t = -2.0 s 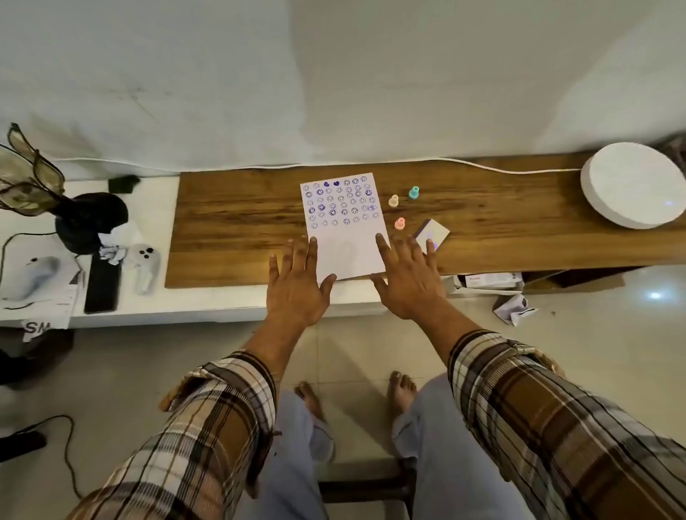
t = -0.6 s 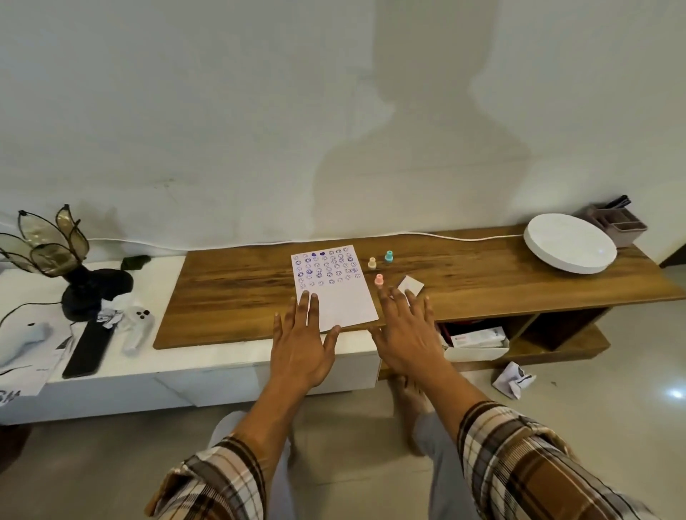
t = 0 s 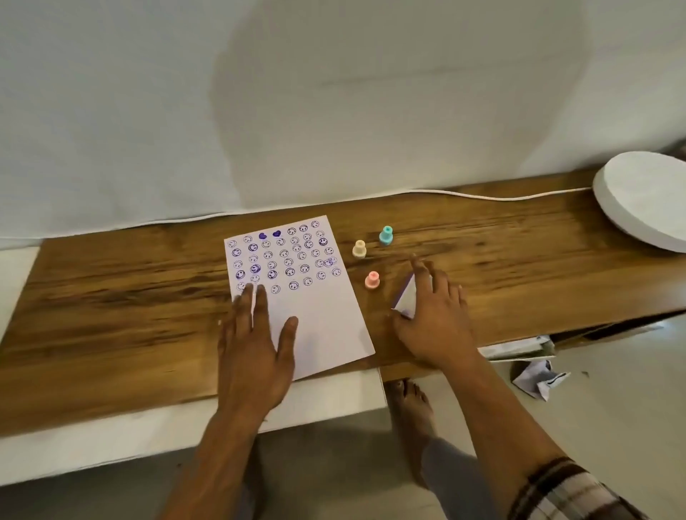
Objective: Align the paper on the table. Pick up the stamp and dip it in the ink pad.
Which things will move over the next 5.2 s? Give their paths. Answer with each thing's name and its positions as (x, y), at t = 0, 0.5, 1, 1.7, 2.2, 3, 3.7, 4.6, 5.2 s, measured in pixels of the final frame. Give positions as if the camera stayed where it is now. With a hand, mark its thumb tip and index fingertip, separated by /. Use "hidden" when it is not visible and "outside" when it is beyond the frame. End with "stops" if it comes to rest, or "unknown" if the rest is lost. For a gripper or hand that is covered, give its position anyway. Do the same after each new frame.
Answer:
pink stamp: (372, 279) (372, 279) (372, 279) (355, 289) (335, 312) (423, 294) (418, 296) stops
small pink stamp cap: hidden hidden hidden (345, 290) (323, 313) (302, 304) stops
white ink-stained pad lid: (409, 297) (417, 291) (421, 248) stops
left hand: (293, 318)/(259, 284) (292, 303)/(260, 275) (290, 305)/(259, 277) (326, 314)/(320, 291) (323, 322)/(323, 307) (302, 313)/(301, 302) stops
right hand: (387, 311)/(417, 258) (397, 304)/(430, 248) (401, 260)/(434, 217) (350, 295)/(351, 285) (335, 317)/(330, 301) (419, 290)/(420, 284) (416, 299)/(417, 286) (421, 299)/(421, 283) (424, 303)/(423, 287)

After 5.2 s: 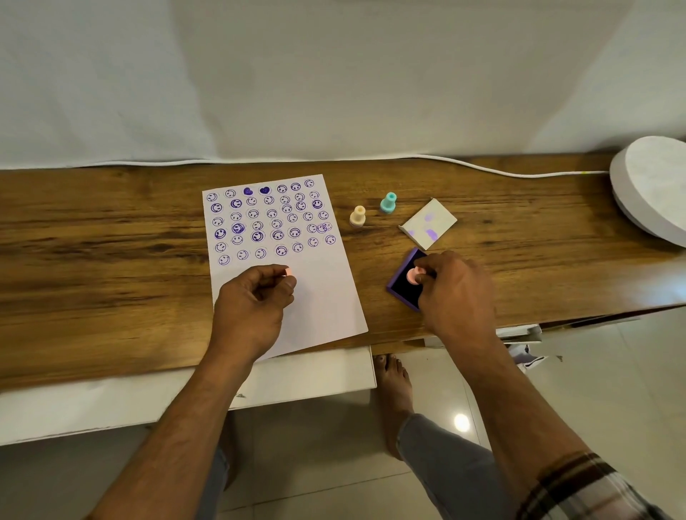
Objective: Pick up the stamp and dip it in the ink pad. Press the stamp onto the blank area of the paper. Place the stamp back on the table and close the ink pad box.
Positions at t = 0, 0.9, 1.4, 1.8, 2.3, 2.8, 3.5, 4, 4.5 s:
pink stamp: (416, 276) (390, 251) (244, 263) (219, 269) (215, 271) (217, 272) (305, 277) stops
small pink stamp cap: (288, 271) (268, 279) (217, 299) (215, 300) (214, 302) (237, 293) (270, 281) (288, 277) (293, 281)
left hand: (290, 281)/(288, 269) (263, 288)/(258, 271) (218, 307)/(209, 289) (215, 307)/(207, 289) (212, 304)/(208, 291) (214, 305)/(208, 290) (268, 294)/(266, 273) (287, 289)/(285, 271) (290, 288)/(292, 271)
right hand: (424, 281)/(424, 264) (389, 260)/(392, 241) (247, 272)/(248, 249) (228, 268)/(221, 256) (237, 279)/(222, 264) (238, 280)/(221, 264) (307, 280)/(313, 261) stops

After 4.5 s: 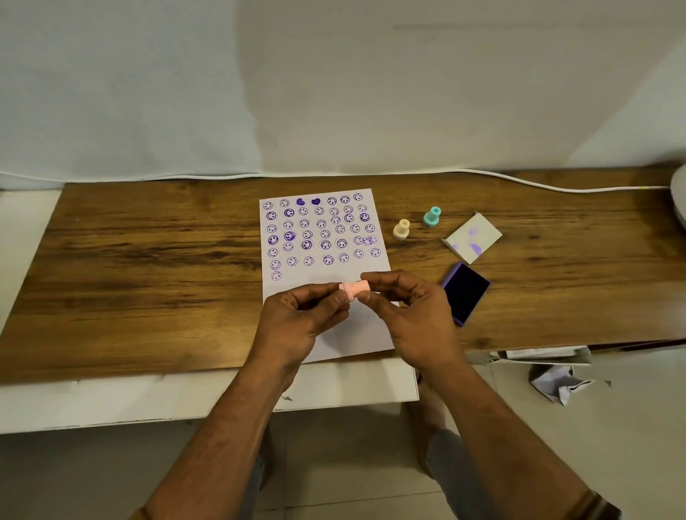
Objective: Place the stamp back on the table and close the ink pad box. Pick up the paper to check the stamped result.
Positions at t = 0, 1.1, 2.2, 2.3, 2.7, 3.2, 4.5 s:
pink stamp: (358, 288) (419, 263) stops
white ink-stained pad lid: (473, 237) (471, 235) (464, 291) (462, 292) (421, 319) (382, 326) (470, 288)
purple ink pad: (463, 293) (463, 293) (463, 293) (459, 293) (412, 317) (376, 325) (465, 288)
left hand: (341, 297)/(342, 281) (310, 290)/(312, 273) (309, 279)/(311, 267) (310, 280)/(313, 268) (361, 297)/(384, 305) (358, 302)/(385, 308) (324, 304)/(266, 272)
right hand: (363, 292)/(365, 275) (450, 242)/(493, 204) (437, 310)/(482, 248) (433, 314)/(476, 251) (388, 359)/(428, 267) (352, 366)/(387, 281) (357, 329)/(368, 292)

